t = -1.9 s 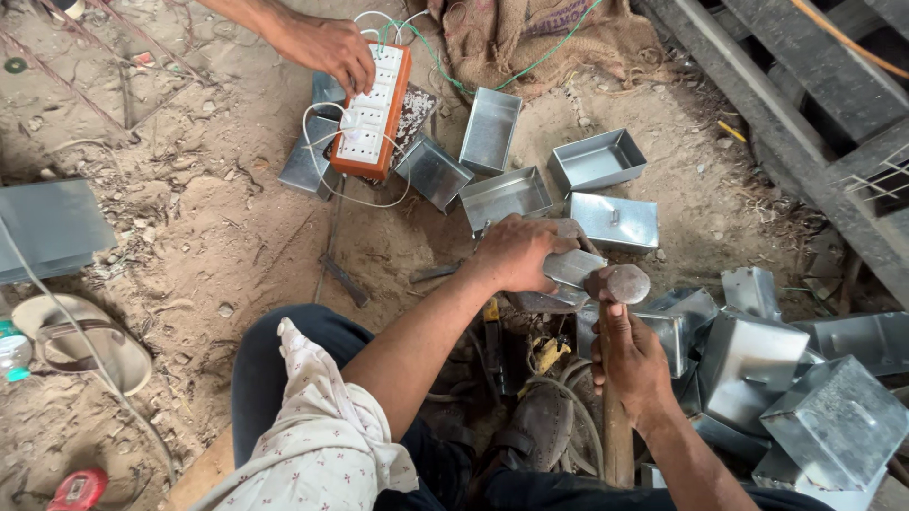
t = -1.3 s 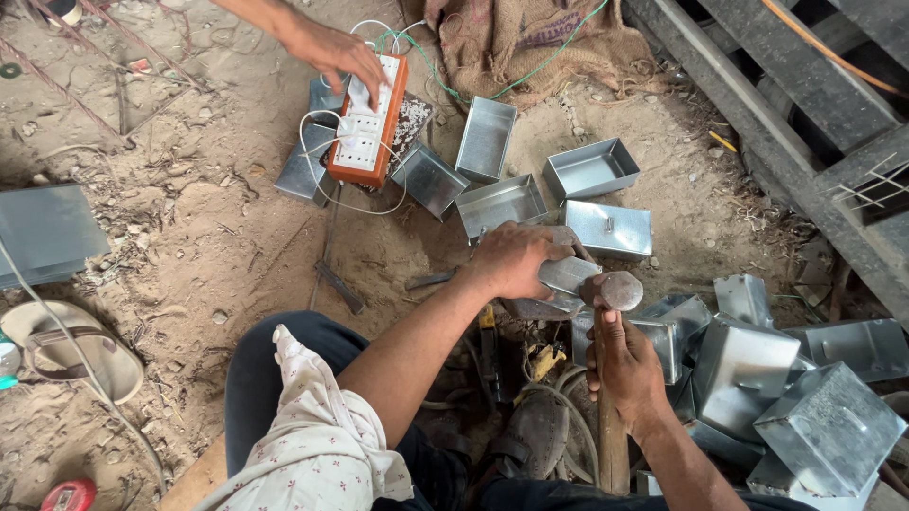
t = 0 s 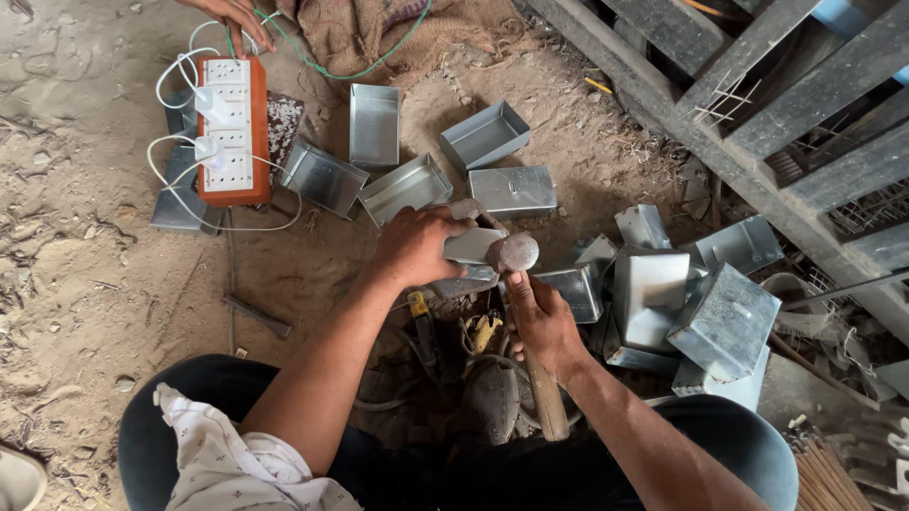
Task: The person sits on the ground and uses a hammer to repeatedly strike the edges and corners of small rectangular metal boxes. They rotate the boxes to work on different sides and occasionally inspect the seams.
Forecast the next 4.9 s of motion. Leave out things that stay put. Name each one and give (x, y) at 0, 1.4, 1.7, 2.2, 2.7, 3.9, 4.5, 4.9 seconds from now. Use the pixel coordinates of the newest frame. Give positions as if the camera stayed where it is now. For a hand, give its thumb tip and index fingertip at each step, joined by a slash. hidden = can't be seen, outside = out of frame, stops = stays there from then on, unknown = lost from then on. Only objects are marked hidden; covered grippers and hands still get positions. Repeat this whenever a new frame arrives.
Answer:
wooden-handled hammer: (521, 281) (555, 264) (525, 270) (546, 247) (545, 246) (524, 288) (581, 247) (565, 268)
rectangular metal box with welded seams: (470, 251) (471, 256) (468, 255) (471, 253) (472, 262) (496, 184) (455, 211) (452, 229)
left hand: (463, 277)/(471, 224) (460, 281)/(471, 226) (460, 282)/(468, 229) (460, 281)/(469, 226) (461, 285)/(472, 231) (487, 239)/(462, 174) (475, 254)/(454, 221) (473, 281)/(467, 262)
right hand: (515, 272)/(507, 302) (555, 256)/(533, 281) (526, 265)/(514, 286) (541, 245)/(519, 262) (540, 235)/(534, 255) (508, 273)/(508, 302) (571, 237)/(560, 263) (547, 265)/(537, 266)

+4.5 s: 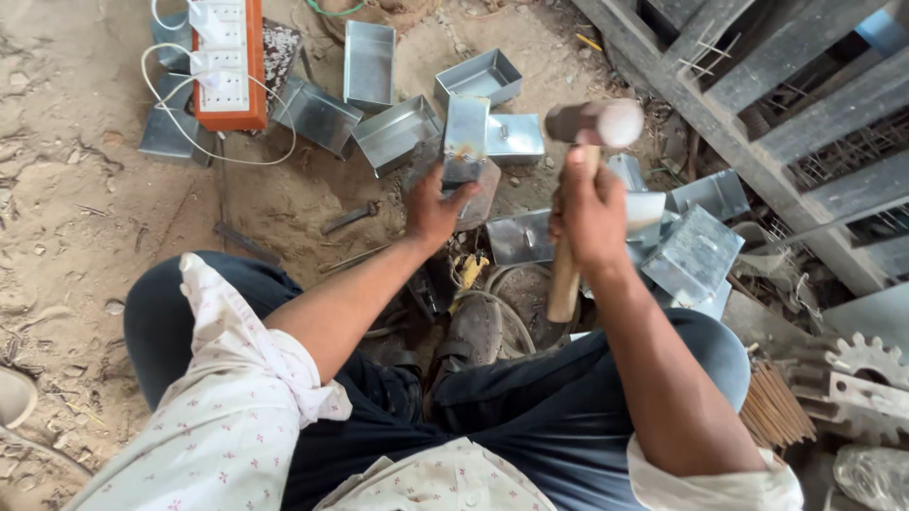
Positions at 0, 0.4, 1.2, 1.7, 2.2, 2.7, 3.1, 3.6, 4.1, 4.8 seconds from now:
wooden-handled hammer: (584, 162) (573, 166) (545, 184) (500, 201) (512, 191) (517, 194) (506, 200) (574, 152) (594, 160) (554, 197)
rectangular metal box with welded seams: (463, 142) (460, 159) (456, 163) (452, 154) (453, 151) (458, 157) (452, 152) (458, 148) (458, 168) (456, 176)
left hand: (480, 183)/(461, 153) (478, 209)/(472, 193) (480, 210)/(471, 196) (477, 209)/(466, 199) (479, 205)/(471, 196) (482, 202)/(468, 200) (482, 203)/(466, 205) (478, 199)/(465, 192) (431, 158)/(430, 169) (447, 145)/(447, 146)
right hand: (576, 150)/(563, 181) (559, 159)/(547, 170) (524, 184)/(529, 209) (480, 200)/(495, 230) (495, 198)/(508, 229) (495, 190)/(504, 219) (483, 203)/(496, 226) (565, 145)/(549, 185) (606, 141)/(567, 178) (582, 188)/(536, 215)

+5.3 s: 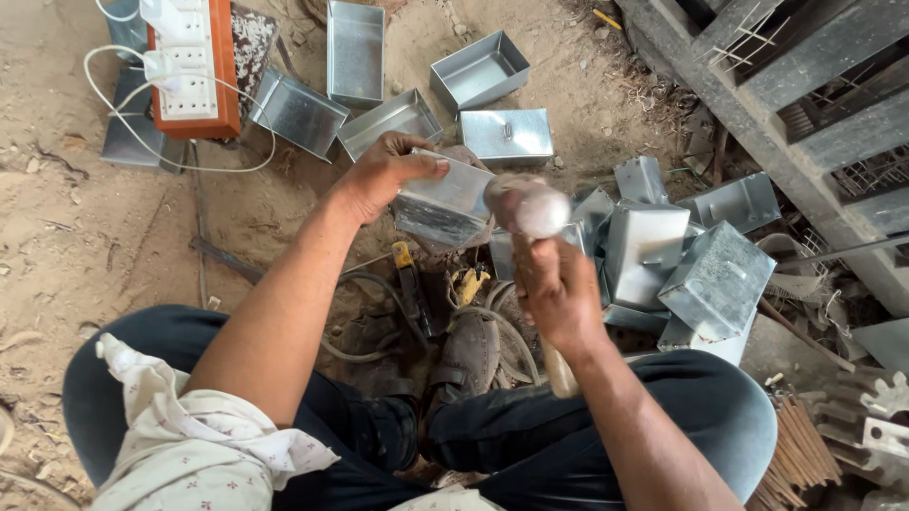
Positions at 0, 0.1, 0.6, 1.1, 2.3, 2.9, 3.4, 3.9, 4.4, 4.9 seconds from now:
wooden-handled hammer: (531, 238) (538, 236) (573, 207) (557, 198) (563, 236) (721, 262) (569, 250) (583, 224) (543, 229) (536, 221)
rectangular metal box with welded seams: (445, 200) (443, 201) (452, 204) (448, 206) (471, 168) (448, 203) (448, 211) (453, 208) (445, 211) (442, 211)
left hand: (440, 175)/(439, 175) (442, 172)/(439, 177) (444, 175)/(445, 181) (444, 180)/(445, 182) (394, 128)/(402, 124) (435, 167)/(423, 185) (442, 172)/(431, 185) (438, 176)/(433, 191) (433, 175)/(440, 181) (431, 175)/(429, 187)
right hand: (550, 246)/(522, 275) (555, 239)/(525, 269) (589, 216)/(547, 246) (549, 199)/(529, 205) (584, 212)/(541, 253) (761, 333)/(645, 269) (567, 243)/(548, 242) (575, 226)/(556, 241) (541, 223)/(524, 240) (526, 222)/(517, 257)

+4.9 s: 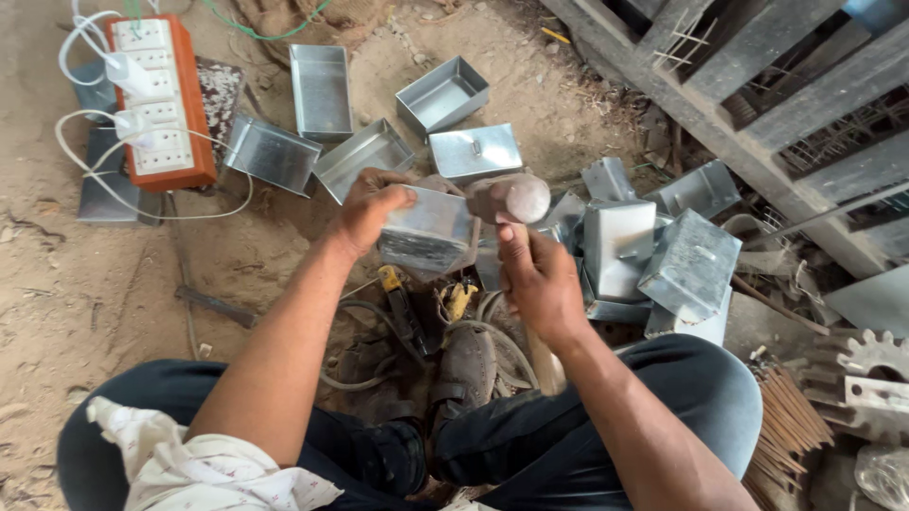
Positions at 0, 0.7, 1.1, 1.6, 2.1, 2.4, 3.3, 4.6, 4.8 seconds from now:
wooden-handled hammer: (517, 230) (538, 241) (523, 311) (489, 325) (477, 337) (489, 334) (457, 342) (468, 327) (472, 331)
rectangular metal box with welded seams: (428, 229) (410, 197) (412, 204) (378, 131) (365, 139) (372, 153) hidden (370, 153) (371, 151)
left hand: (415, 196)/(413, 206) (361, 154)/(370, 150) (316, 145)/(325, 168) (270, 107)/(300, 94) (252, 123)/(278, 115) (258, 131)/(283, 123) unknown
right hand: (507, 232)/(503, 266) (528, 236)/(524, 268) (498, 262)/(504, 280) (468, 310)/(467, 323) (465, 347)/(467, 352) (471, 337)/(472, 343) (442, 331)/(445, 330) (458, 339)/(461, 334) (459, 338)/(460, 332)

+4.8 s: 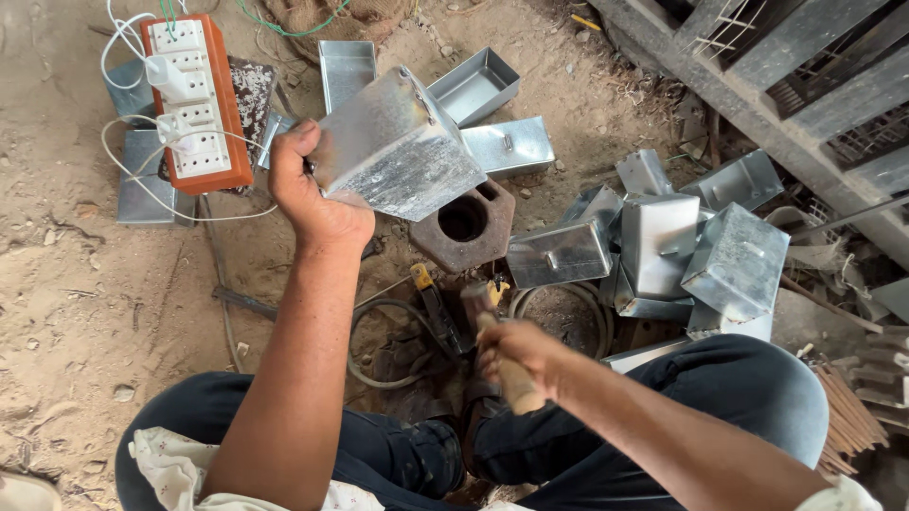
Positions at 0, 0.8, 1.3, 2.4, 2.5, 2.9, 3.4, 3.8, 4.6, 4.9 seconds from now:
wooden-handled hammer: (491, 329) (491, 309) (510, 297) (583, 221) (583, 218) (626, 217) (513, 255) (499, 270) (512, 263) (517, 270)
rectangular metal box with welded seams: (395, 146) (382, 142) (419, 161) (396, 196) (410, 202) (414, 178) (417, 183) (418, 179) (430, 179) (425, 178)
left hand: (296, 131)/(308, 126) (292, 134)/(306, 127) (339, 136)/(343, 135) (418, 207)/(420, 182) (424, 220)/(426, 195) (462, 238)/(445, 232) (461, 243)/(452, 228) stops
right hand: (479, 336)/(479, 330) (484, 313)/(488, 321) (498, 292)/(495, 297) (545, 249)/(560, 247) (542, 246)/(555, 244) (596, 253)/(592, 245) (497, 262)/(501, 283) (482, 273)/(490, 292) (495, 263)/(501, 285) (490, 263)/(501, 289)

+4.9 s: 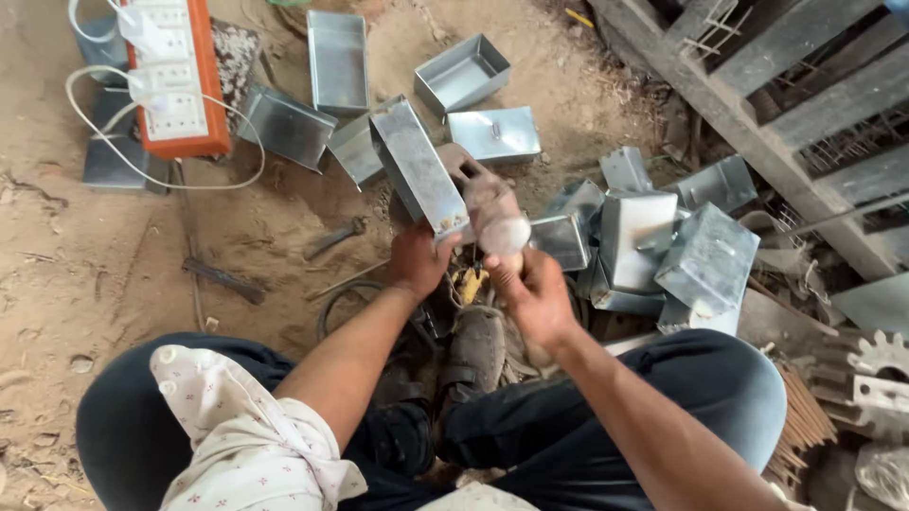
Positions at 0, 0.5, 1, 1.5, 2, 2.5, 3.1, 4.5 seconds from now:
wooden-handled hammer: (507, 258) (470, 246) (473, 262) (472, 265) (485, 251) (518, 230) (550, 212) (539, 224)
rectangular metal box with welded seams: (419, 168) (412, 157) (419, 151) (417, 163) (418, 160) (428, 158) (414, 188) (451, 204)
left hand: (454, 236)/(443, 220) (455, 235)/(447, 221) (454, 232)/(444, 206) (444, 232)/(439, 213) (455, 235)/(447, 213) (459, 227)/(444, 195) (403, 184)/(409, 183) (446, 161)/(423, 198)
right hand: (482, 250)/(491, 277) (463, 254)/(473, 273) (458, 265)/(464, 276) (461, 267)/(474, 281) (495, 254)/(490, 288) (527, 225)/(506, 270) (562, 210)/(529, 252) (543, 220)/(518, 261)

